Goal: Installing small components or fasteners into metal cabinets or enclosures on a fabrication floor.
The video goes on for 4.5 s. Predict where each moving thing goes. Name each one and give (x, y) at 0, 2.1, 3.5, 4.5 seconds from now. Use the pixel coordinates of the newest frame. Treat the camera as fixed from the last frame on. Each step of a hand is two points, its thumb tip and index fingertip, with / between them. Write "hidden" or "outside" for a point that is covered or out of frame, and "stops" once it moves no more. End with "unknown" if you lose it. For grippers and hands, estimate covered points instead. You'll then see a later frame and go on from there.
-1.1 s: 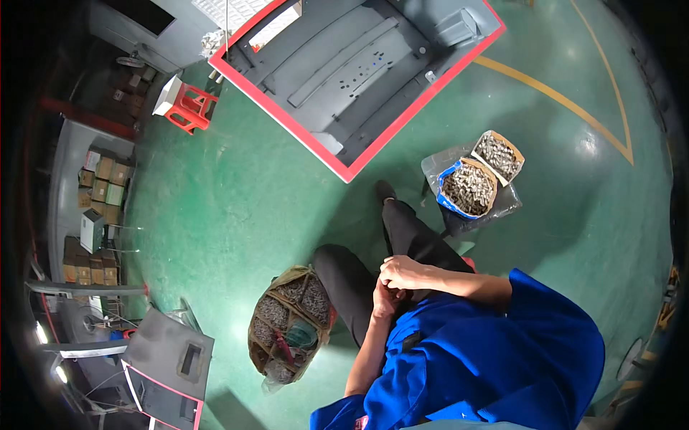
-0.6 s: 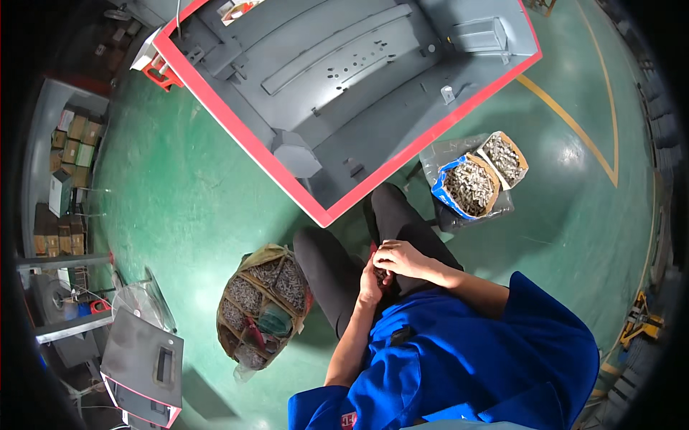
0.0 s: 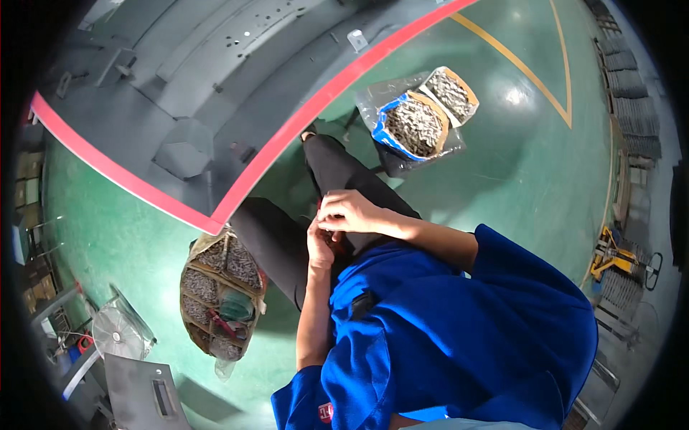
handful of small gray plugs: (329, 236) (318, 241) (319, 246) (317, 251)
left hand: (318, 213)/(330, 220) (237, 267)/(235, 265) (122, 346)/(117, 339) (208, 210)/(207, 208)
right hand: (324, 223)/(326, 217) (301, 228)/(310, 238) (300, 237)/(312, 246) (299, 243)/(312, 249)

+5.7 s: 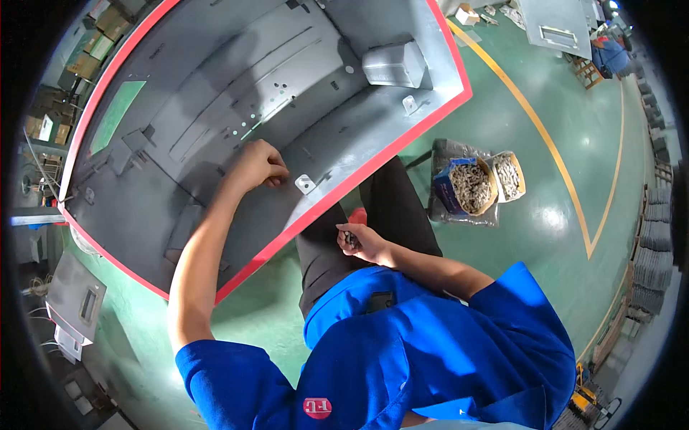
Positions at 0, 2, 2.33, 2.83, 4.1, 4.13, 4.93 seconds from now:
gray metal cabinet with red rim: (258, 129) (168, 191) (163, 203) stops
handful of small gray plugs: (351, 240) (356, 240) (353, 249) (334, 240) (345, 244) stops
left hand: (283, 173)/(280, 171) (344, 221)/(359, 216) (342, 229)/(358, 221) (328, 220)/(341, 213) (350, 220)/(346, 235) (351, 219)/(347, 236) (350, 220)/(355, 229)
right hand: (339, 225)/(346, 236) (348, 198)/(350, 154) (324, 261)/(310, 241) (340, 247)/(339, 238) (368, 202)/(368, 202) (380, 186)/(378, 188) (527, 65)/(529, 64)

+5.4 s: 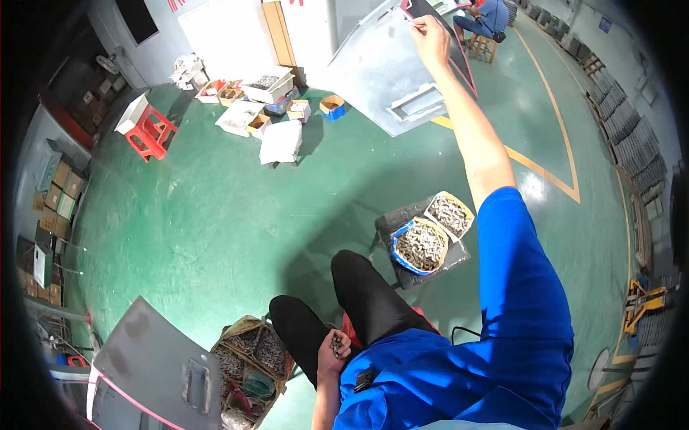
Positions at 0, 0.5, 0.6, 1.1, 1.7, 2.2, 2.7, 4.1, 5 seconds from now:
gray metal cabinet with red rim: (398, 70) (390, 74) (385, 76) (375, 75) (382, 81) (393, 88) (361, 120) (363, 94) (336, 124)
handful of small gray plugs: (337, 345) (339, 345) (339, 344) (339, 345) (344, 342) (347, 341) (345, 340) (334, 347) (348, 324)
left hand: (332, 331)/(339, 336) (334, 328)/(340, 337) (333, 328)/(339, 338) (333, 328)/(339, 338) (341, 329)/(349, 335) (346, 328)/(354, 330) (338, 326)/(351, 329) (329, 330)/(336, 334) (346, 309)/(354, 314)
right hand: (411, 27)/(417, 24) (404, 25)/(405, 18) (401, 25)/(402, 18) (392, 38)/(411, 25) (416, 60)/(425, 54) (444, 90)/(457, 68) (463, 91)/(446, 80) (327, 335)/(322, 325) (358, 208)/(342, 188)

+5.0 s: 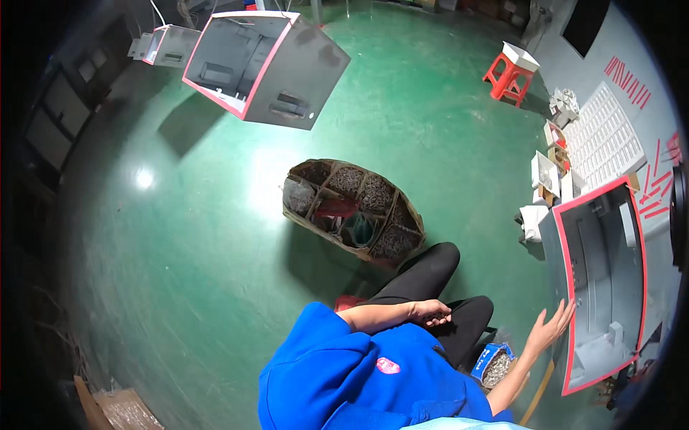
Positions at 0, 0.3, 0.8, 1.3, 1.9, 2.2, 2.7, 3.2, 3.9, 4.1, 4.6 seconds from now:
gray metal cabinet with red rim: (598, 285) (595, 255) (595, 255) (595, 255) (559, 265) (532, 227) (532, 227) (532, 227) (540, 235) (537, 229) (532, 212)
handful of small gray plugs: (436, 315) (430, 312) (421, 312) (423, 314) (423, 314) (412, 309) (412, 308) (425, 316) (427, 319) (423, 320) (444, 331)
left hand: (451, 312)/(448, 320) (447, 310)/(442, 317) (438, 304)/(431, 313) (439, 306)/(428, 316) (438, 308)/(427, 315) (433, 302)/(427, 311) (430, 300)/(429, 309) (437, 314)/(432, 321) (445, 312)/(433, 320) (440, 315)/(433, 323) (461, 332)/(453, 340)
right hand: (550, 312)/(566, 299) (521, 297)/(533, 284) (437, 308)/(441, 307) (457, 317)/(460, 316) (480, 319)/(488, 310) (452, 304)/(455, 304) (433, 312)/(436, 309) (511, 312)/(515, 311) (592, 356)/(599, 360) (592, 360)/(598, 360) (562, 349)/(575, 343)

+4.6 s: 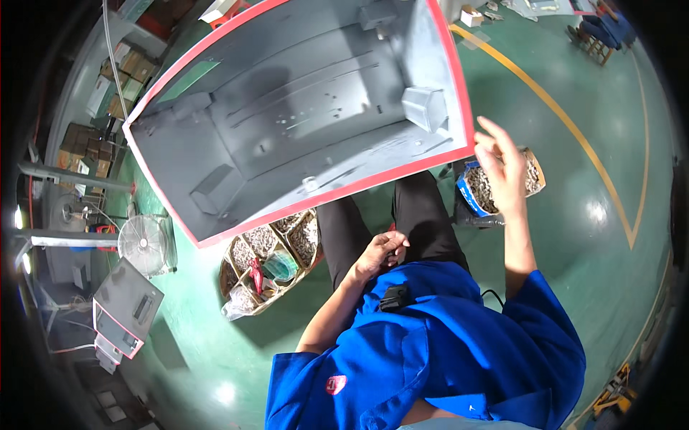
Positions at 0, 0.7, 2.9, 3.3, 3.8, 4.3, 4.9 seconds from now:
gray metal cabinet with red rim: (301, 118) (285, 127) (268, 174) (268, 167) (268, 139) (285, 140) (239, 164)
handful of small gray plugs: (390, 253) (396, 214) (349, 205) (348, 215) (345, 240) (332, 253) (315, 254)
left hand: (402, 236)/(407, 246) (396, 188)/(409, 185) (328, 191)/(338, 170) (329, 202)/(336, 184) (327, 224)/(333, 208) (315, 241)/(312, 229) (307, 241)/(310, 224)
right hand: (478, 148)/(484, 122) (416, 200)/(416, 188) (331, 138)/(332, 128) (356, 194)/(348, 187) (312, 113)/(310, 104) (278, 152)/(290, 140) (320, 253)/(321, 242)

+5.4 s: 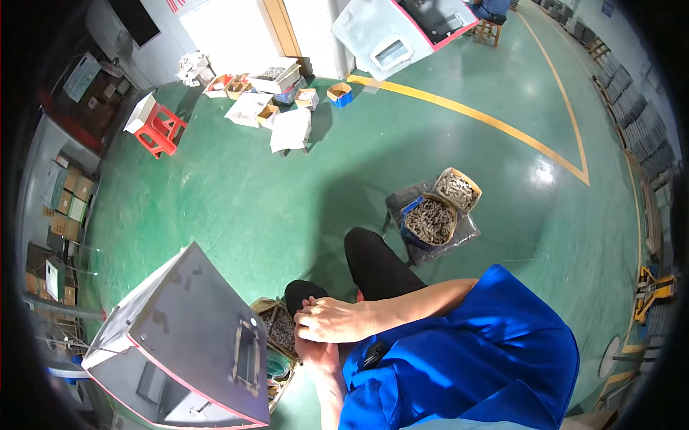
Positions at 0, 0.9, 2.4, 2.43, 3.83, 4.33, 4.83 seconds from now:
gray metal cabinet with red rim: (404, 30) (404, 30) (390, 40) (390, 39) (378, 63) (375, 68) (372, 74)
handful of small gray plugs: (314, 346) (345, 323) (346, 327) (344, 328) (346, 323) stops
left hand: (296, 322)/(297, 304) (337, 302)/(350, 307) (338, 310)/(348, 314) stops
right hand: (309, 338)/(310, 330) (352, 311)/(355, 308) (389, 96)/(391, 93) (389, 96)/(391, 94) (396, 17)/(394, 15) (401, 26)/(401, 20) (390, 28)/(398, 28)

